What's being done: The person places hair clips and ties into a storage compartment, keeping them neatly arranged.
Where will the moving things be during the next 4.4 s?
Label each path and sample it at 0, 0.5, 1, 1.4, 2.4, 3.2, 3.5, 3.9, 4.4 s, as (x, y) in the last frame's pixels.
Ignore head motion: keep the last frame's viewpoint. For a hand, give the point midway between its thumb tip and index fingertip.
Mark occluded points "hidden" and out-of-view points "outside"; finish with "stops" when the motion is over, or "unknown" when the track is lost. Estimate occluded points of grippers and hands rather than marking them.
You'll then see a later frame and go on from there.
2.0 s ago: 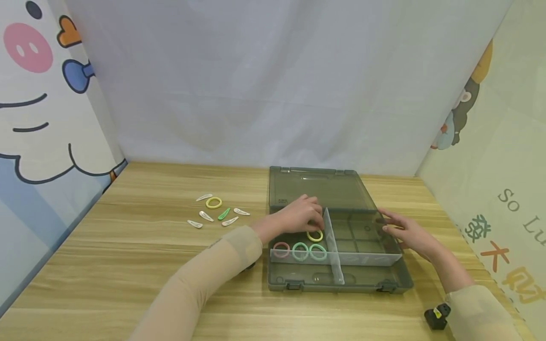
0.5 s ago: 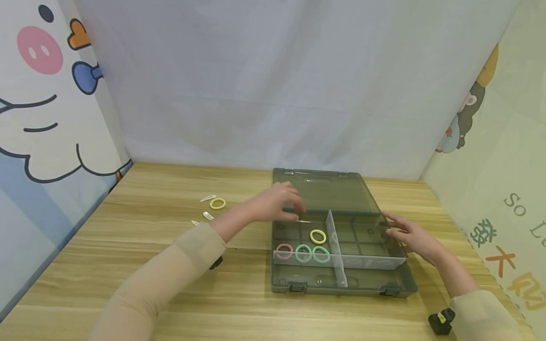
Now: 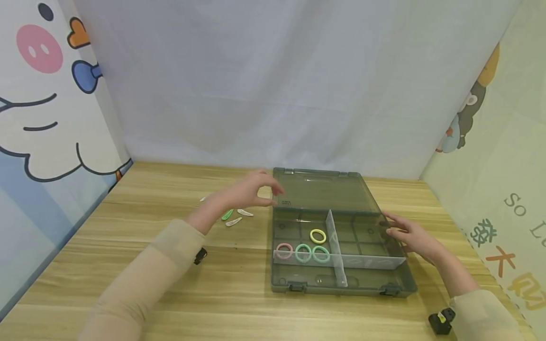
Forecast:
yellow hair tie: (218, 203) (218, 203) (218, 203) (218, 203) (218, 205) (222, 201) (226, 197) (233, 193) (248, 188)
left hand: (276, 197) (253, 188) (235, 188) (226, 192) (223, 201) (227, 196) (230, 192) (237, 188) (251, 184)

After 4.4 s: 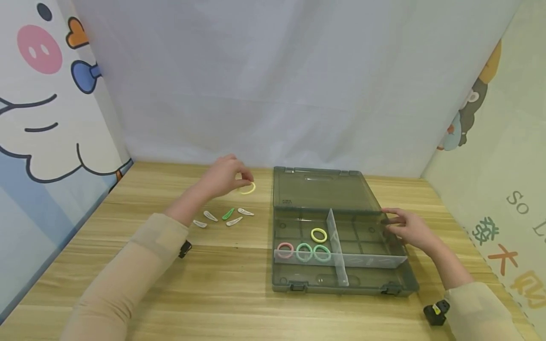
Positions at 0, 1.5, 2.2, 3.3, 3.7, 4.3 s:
yellow hair tie: (247, 188) (297, 217) (300, 231) stops
left hand: (250, 184) (298, 210) (303, 226) (302, 226) (296, 221) (277, 214)

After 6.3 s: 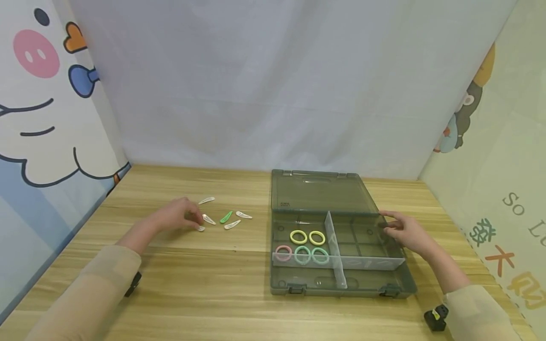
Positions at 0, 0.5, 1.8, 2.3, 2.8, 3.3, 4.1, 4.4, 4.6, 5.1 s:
white snap hair clip: (199, 227) (199, 227) (224, 207) (244, 194) (272, 189) (302, 191) (345, 205) (353, 213) (357, 221) (358, 244)
left hand: (203, 224) (202, 224) (225, 203) (243, 193) (268, 188) (297, 190) (337, 202) (346, 208) (349, 216) (350, 236)

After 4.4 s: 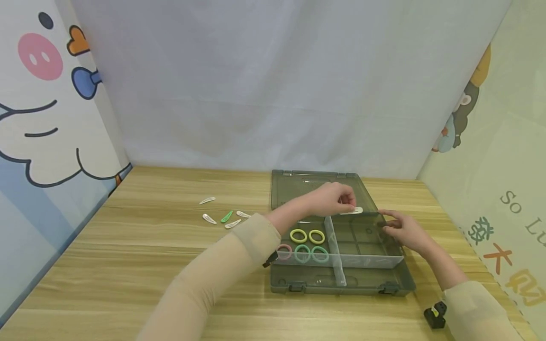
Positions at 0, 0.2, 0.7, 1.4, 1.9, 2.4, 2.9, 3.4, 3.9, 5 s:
white snap hair clip: (352, 211) (356, 219) (357, 242) (350, 252) stops
left hand: (346, 207) (348, 214) (350, 235) (343, 245) (343, 245) (343, 244) (339, 234) (313, 223) (273, 212) (212, 215)

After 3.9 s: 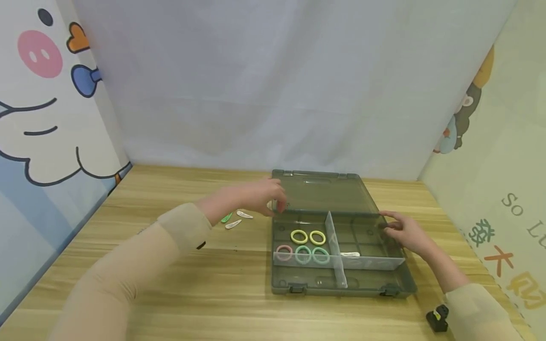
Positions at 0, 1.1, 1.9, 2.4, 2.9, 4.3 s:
white snap hair clip: hidden (211, 219) (213, 219) (223, 209) (247, 196) (327, 191)
left hand: (273, 212) (212, 215) (210, 214) (222, 204) (245, 194) (318, 187)

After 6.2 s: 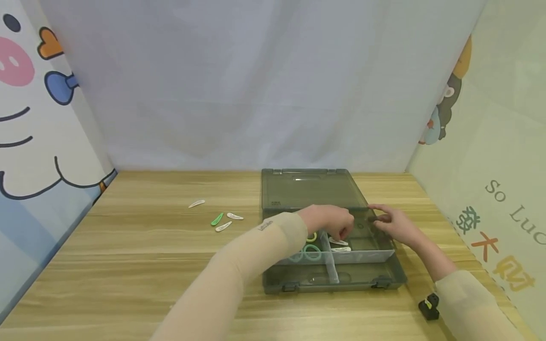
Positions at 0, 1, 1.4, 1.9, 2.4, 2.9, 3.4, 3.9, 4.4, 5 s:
left hand: (329, 233) (327, 224) (315, 214) (284, 200) (249, 197) (218, 188) (203, 195) (201, 200) stops

